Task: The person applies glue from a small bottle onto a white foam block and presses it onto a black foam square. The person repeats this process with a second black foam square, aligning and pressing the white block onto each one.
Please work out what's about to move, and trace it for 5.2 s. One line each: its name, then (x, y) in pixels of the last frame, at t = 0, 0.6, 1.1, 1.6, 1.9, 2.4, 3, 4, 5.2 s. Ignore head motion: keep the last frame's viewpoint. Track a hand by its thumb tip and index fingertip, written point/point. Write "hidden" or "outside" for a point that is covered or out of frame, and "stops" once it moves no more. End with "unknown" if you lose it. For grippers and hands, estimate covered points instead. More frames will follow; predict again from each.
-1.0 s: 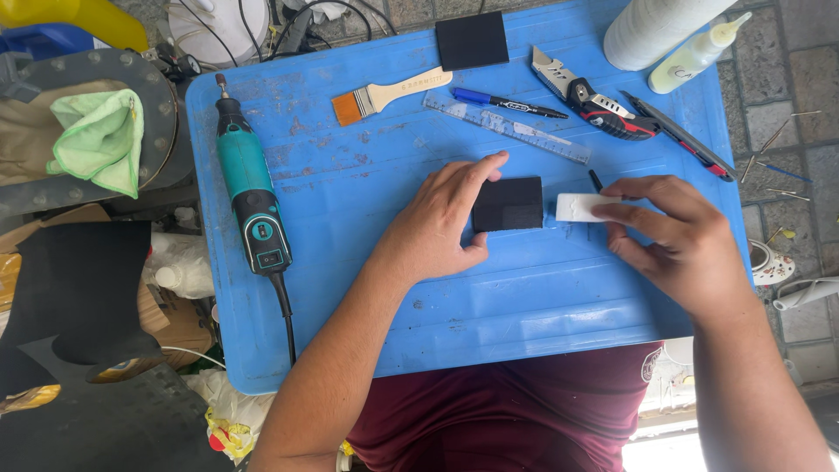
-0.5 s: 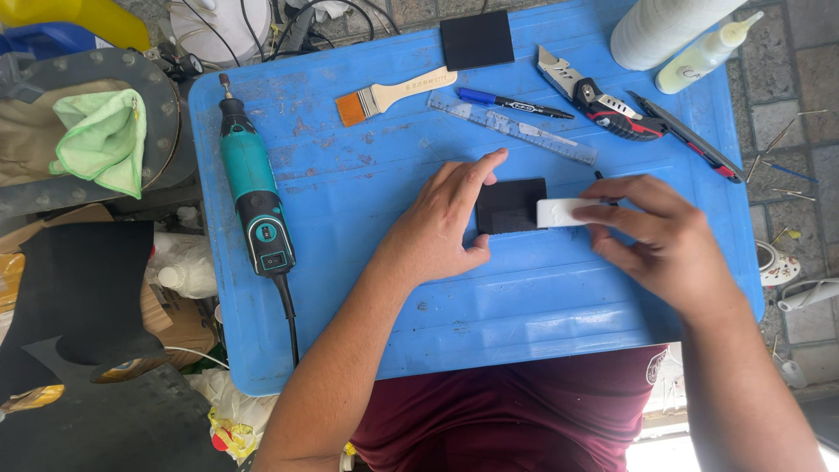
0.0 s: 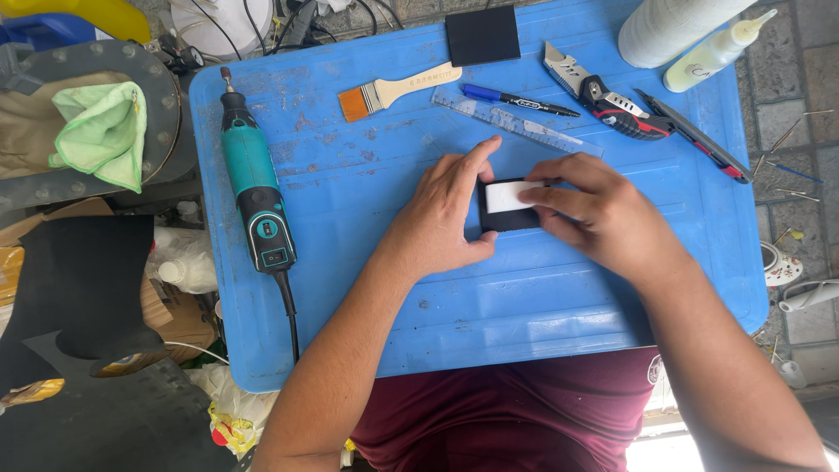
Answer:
white foam block: (515, 195) (528, 181) (507, 181) (520, 178) (526, 182) (537, 183) (531, 194) (547, 186) (679, 192)
black foam square: (513, 205) (516, 205) (515, 202) (522, 208) (525, 210) (523, 204) (516, 203) (507, 201) (391, 50)
left hand: (492, 241)/(494, 142) (493, 242)/(486, 134) (496, 240)/(478, 123) (497, 239)/(482, 144) (498, 242)/(498, 160) (503, 242)/(502, 178) (496, 240)/(493, 182) (492, 238)/(481, 181) (387, 81)/(358, 46)
right hand: (543, 222)/(528, 198) (559, 207)/(546, 184) (533, 202)/(522, 183) (547, 205)/(532, 182) (548, 212)/(538, 185) (557, 211)/(550, 186) (564, 223)/(551, 200) (565, 213)/(549, 185) (688, 214)/(732, 195)

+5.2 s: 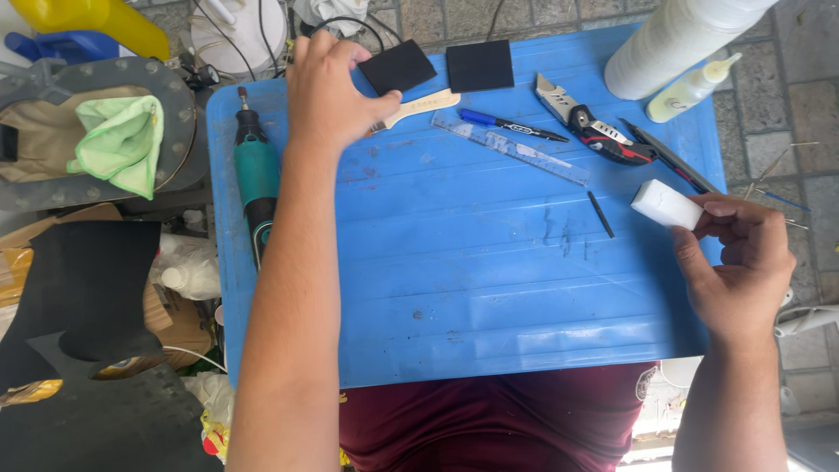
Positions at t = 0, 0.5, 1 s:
white foam block: (666, 207) (659, 207) (559, 107)
black foam square: (397, 69) (395, 74) (383, 83)
left hand: (393, 98)/(366, 65) (375, 108)/(366, 57) (329, 136)/(319, 108)
right hand: (675, 229)/(715, 211) (665, 230)/(703, 217) (571, 135)/(597, 122)

